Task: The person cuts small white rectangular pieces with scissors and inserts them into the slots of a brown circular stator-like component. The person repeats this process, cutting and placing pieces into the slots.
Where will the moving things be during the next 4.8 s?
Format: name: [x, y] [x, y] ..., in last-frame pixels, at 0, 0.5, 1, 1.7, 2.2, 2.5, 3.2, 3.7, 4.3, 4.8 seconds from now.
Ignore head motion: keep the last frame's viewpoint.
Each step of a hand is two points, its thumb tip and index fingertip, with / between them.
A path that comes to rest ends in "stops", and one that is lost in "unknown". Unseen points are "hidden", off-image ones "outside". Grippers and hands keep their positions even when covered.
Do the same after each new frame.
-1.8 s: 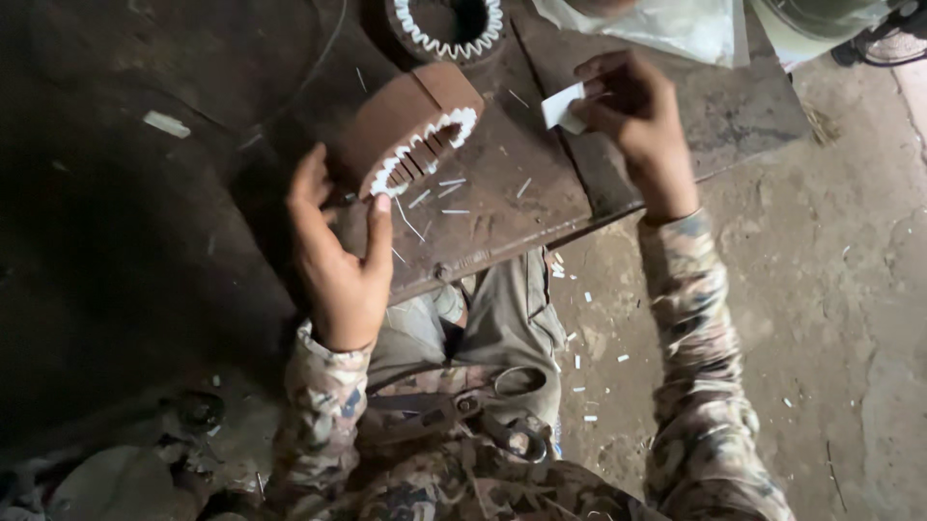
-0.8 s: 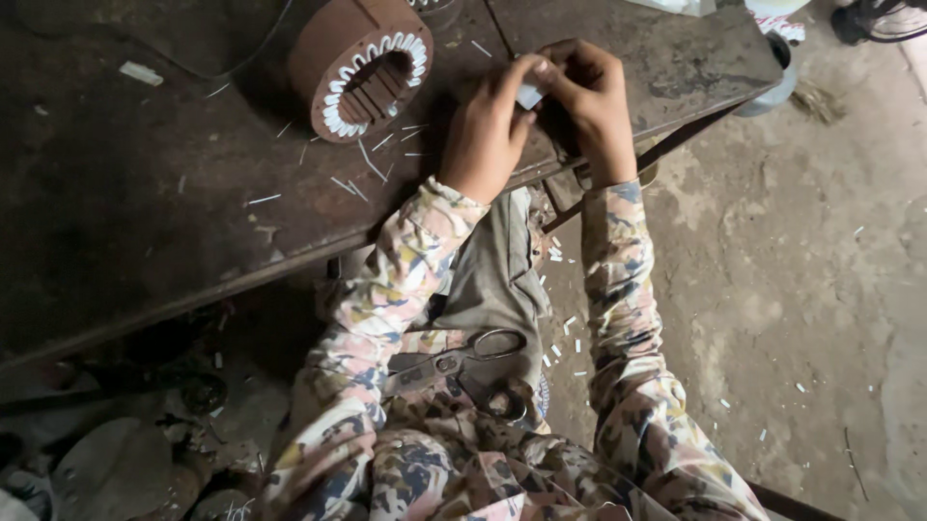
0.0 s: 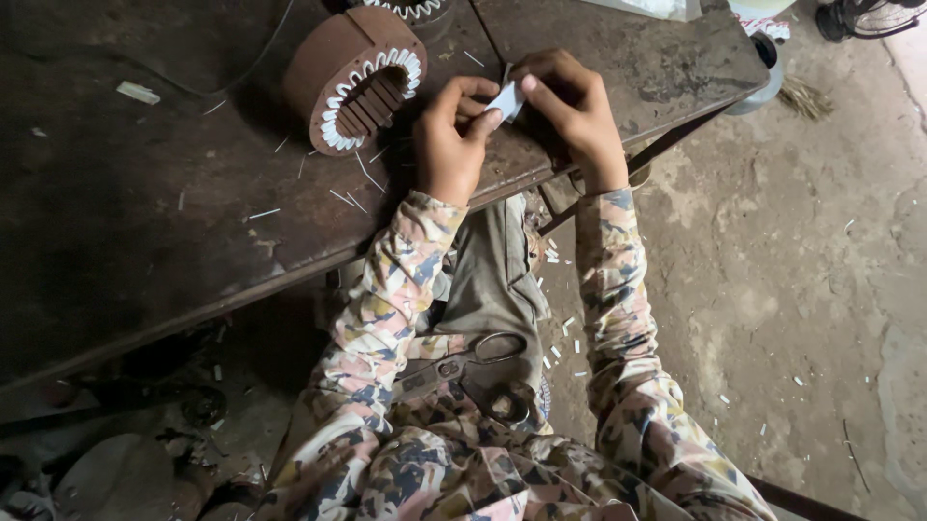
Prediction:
large metal scissors: [449, 369] [449, 369] [449, 369] [430, 367] [419, 357] [361, 373] [376, 362] [388, 363] [395, 357] [397, 357]
small white rectangular piece: [505, 101] [532, 115] [486, 308] [279, 286] [199, 304] [270, 282] [270, 303] [285, 305] stops
left hand: [499, 113]/[492, 91] [521, 117]/[513, 107] [468, 309]/[465, 296] [281, 292]/[267, 279] [204, 310]/[186, 303] [263, 298]/[249, 277] [288, 308]/[270, 287] [299, 305]/[278, 281] [302, 309]/[283, 292] [295, 309]/[274, 287]
right hand: [525, 87]/[523, 82] [543, 121]/[565, 116] [500, 328]/[505, 310] [484, 386]/[445, 353] [459, 378]/[453, 365] [372, 430]/[354, 390] [368, 437]/[370, 395] [376, 428]/[381, 392] [387, 398]/[391, 387] [388, 400]/[392, 387]

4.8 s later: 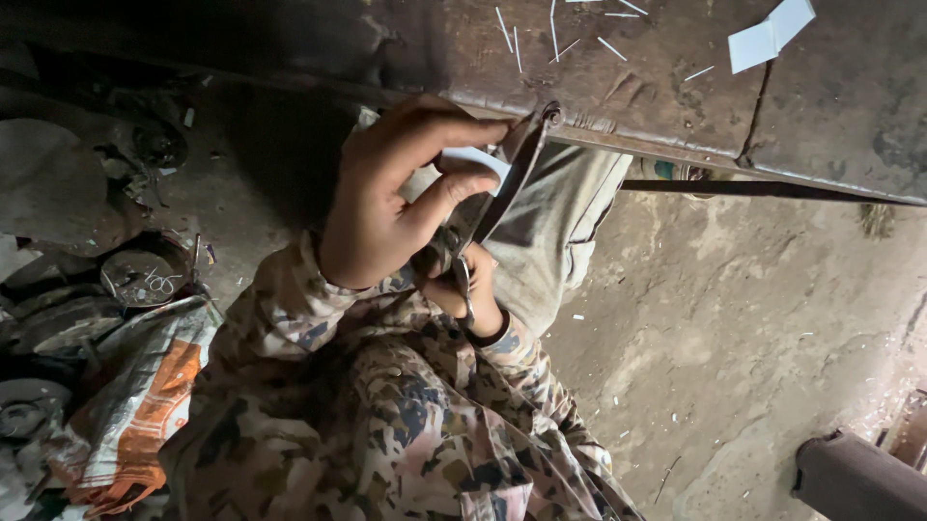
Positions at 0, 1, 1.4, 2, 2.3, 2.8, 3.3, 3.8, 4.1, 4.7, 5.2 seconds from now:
large metal scissors: [461, 249] [450, 237] [460, 237] [456, 240] [457, 294] stops
small white rectangular piece: [477, 165] [465, 147] [473, 145] [454, 131] [506, 171] [592, 237] [585, 239] [569, 234] [563, 202] outside outside
left hand: [491, 177]/[493, 132] [469, 150]/[474, 132] [472, 146]/[476, 128] [435, 129]/[434, 105] [343, 122]/[337, 104] [568, 247]/[584, 227] [554, 234]/[565, 225] [544, 232]/[525, 227] [531, 192]/[512, 177] outside outside
right hand: [422, 280]/[437, 273] [418, 289]/[425, 264] [426, 278]/[444, 274] [429, 281]/[444, 271] [506, 332]/[499, 295] [595, 257]/[605, 245] [608, 244]/[616, 232] [600, 240]/[604, 236] [580, 234]/[603, 195] [668, 40]/[700, 13] outside

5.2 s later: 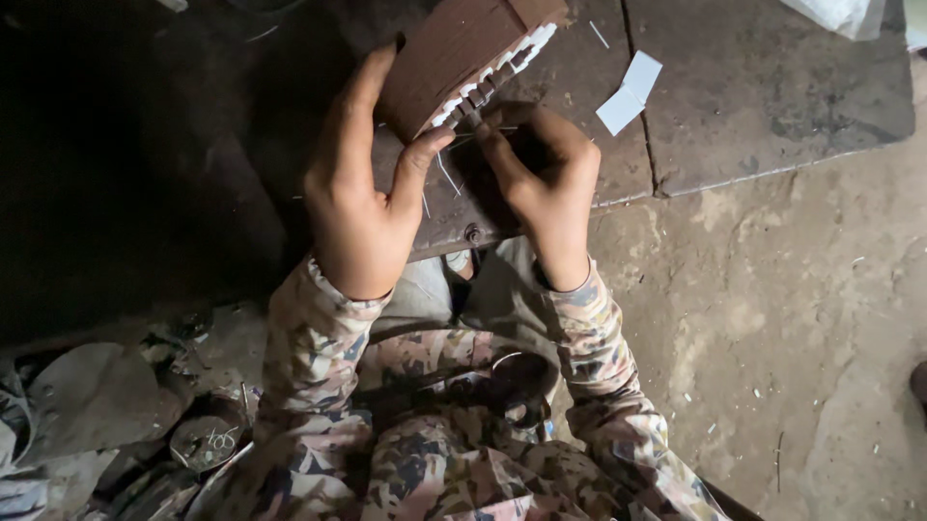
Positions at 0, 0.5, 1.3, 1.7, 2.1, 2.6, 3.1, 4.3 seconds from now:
brown circular stator: [471, 61] [465, 63] [476, 59] [473, 60] [471, 58] [452, 114] stops
large metal scissors: [466, 379] [466, 379] [466, 379] [466, 379] [466, 379] [466, 379] [464, 387] [440, 317]
small white rectangular piece: [618, 110] [618, 110] [618, 110] [618, 110] [618, 110] [618, 110] [592, 165] [298, 265]
left hand: [439, 130]/[380, 67] [438, 128]/[379, 62] [425, 130]/[379, 59] [424, 125]/[377, 55] [426, 121]/[376, 48] [531, 189]/[529, 165] [587, 214]/[601, 195] [328, 294]/[268, 252]
right hand: [488, 133]/[494, 118] [485, 155]/[498, 140] [489, 120]/[522, 128] [482, 120]/[528, 132] [483, 120]/[524, 127] [577, 302]/[588, 290] [531, 437]/[525, 395] [443, 404]/[433, 364]

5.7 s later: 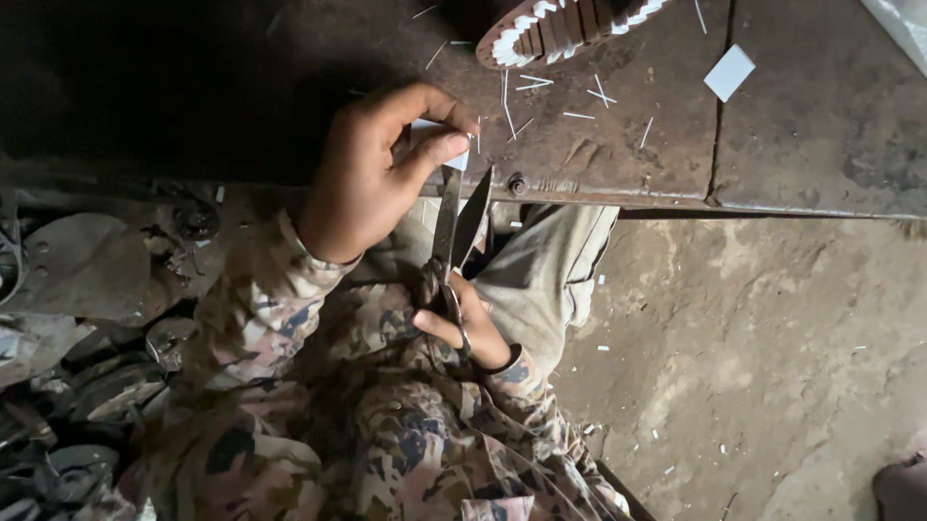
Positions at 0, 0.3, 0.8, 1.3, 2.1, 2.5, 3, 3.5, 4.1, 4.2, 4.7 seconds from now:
large metal scissors: [440, 269] [439, 271] [441, 271] [438, 276] [440, 270] [441, 272] [439, 271] [443, 275] [444, 279] [445, 280] [467, 307]
small white rectangular piece: [442, 143] [443, 154] [442, 150] [448, 153] [461, 167] [474, 143] [467, 155] [473, 159] [474, 161] [474, 161] [455, 122]
left hand: [463, 146]/[463, 130] [463, 157]/[465, 134] [458, 152]/[464, 134] [465, 156]/[465, 138] [467, 162]/[461, 133] [459, 144]/[464, 122] [459, 140]/[485, 119] [456, 147]/[481, 133] [456, 148]/[481, 135] [455, 148]/[479, 135] [456, 131]/[452, 96]
right hand: [415, 317]/[420, 277] [405, 312]/[424, 303] [421, 321]/[428, 305] [419, 322]/[426, 310] [399, 314]/[420, 299] [402, 314]/[423, 299] [400, 313]/[421, 302] [409, 311]/[426, 306] [421, 321]/[429, 314] [423, 321]/[435, 317] [482, 342]/[485, 317]

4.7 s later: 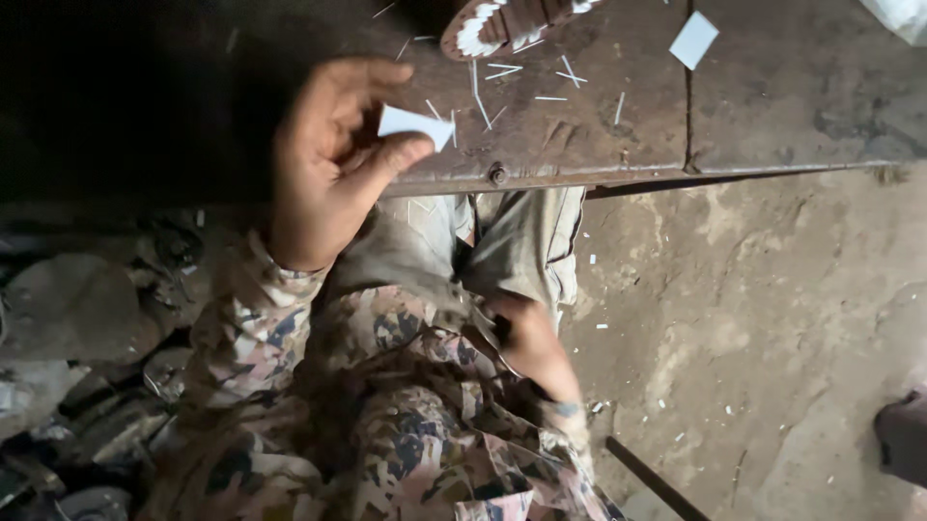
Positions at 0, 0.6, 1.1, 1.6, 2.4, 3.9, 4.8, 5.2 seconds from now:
large metal scissors: [461, 304] [444, 328] stops
small white rectangular piece: [416, 127] [551, 263] [549, 263] [524, 275] [532, 258] [515, 273] [488, 291] [504, 303]
left hand: [416, 138]/[407, 103] [519, 263]/[526, 247] [516, 264]/[525, 247] [503, 256]/[515, 244] [495, 254]/[501, 236] [483, 266]/[473, 266] [454, 273]/[446, 271] [448, 287]/[461, 264]
right hand: [480, 337]/[480, 312] [568, 272]/[582, 263] [578, 278]/[589, 273] [556, 305]/[562, 293] [569, 289]/[578, 283] [551, 296]/[562, 288] [528, 333]/[546, 316] [553, 343]/[564, 322]

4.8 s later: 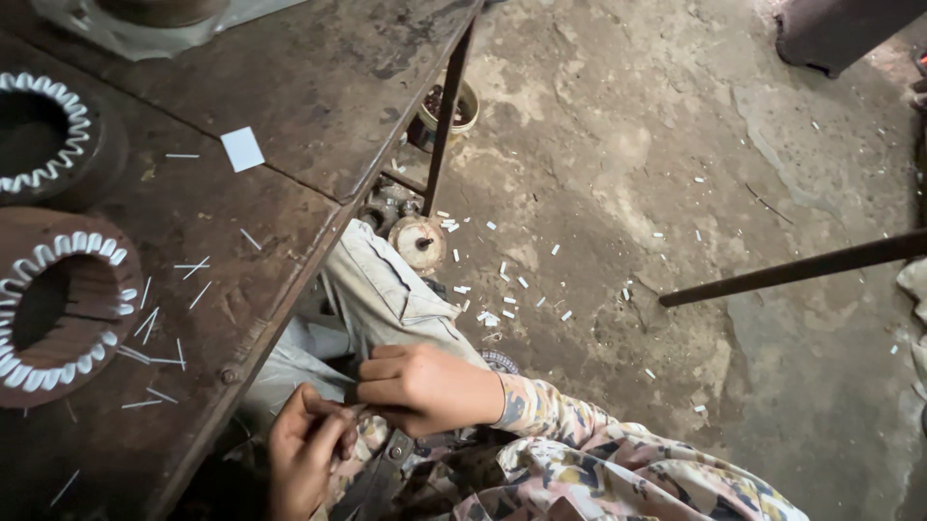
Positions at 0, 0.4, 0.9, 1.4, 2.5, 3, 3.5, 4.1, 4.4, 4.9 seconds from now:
brown circular stator: [51, 307] [51, 307] [51, 307] [51, 307] outside outside [10, 257] [51, 265] [42, 266] [28, 264]
small white rectangular piece: [352, 410] [371, 402] [349, 412] hidden [84, 293] [82, 305] [82, 305] [83, 306] [84, 305] [75, 301]
left hand: [344, 409]/[335, 416] [352, 422]/[343, 397] [322, 435]/[318, 418] [267, 464]/[260, 456] outside unknown
right hand: [382, 418]/[371, 400] [394, 410]/[378, 393] [367, 425]/[352, 410] [301, 464]/[290, 459] [102, 295]/[98, 280] [95, 318]/[79, 288] [105, 304]/[92, 296] [103, 305]/[131, 275] [95, 301]/[131, 273] [99, 299]/[115, 274]

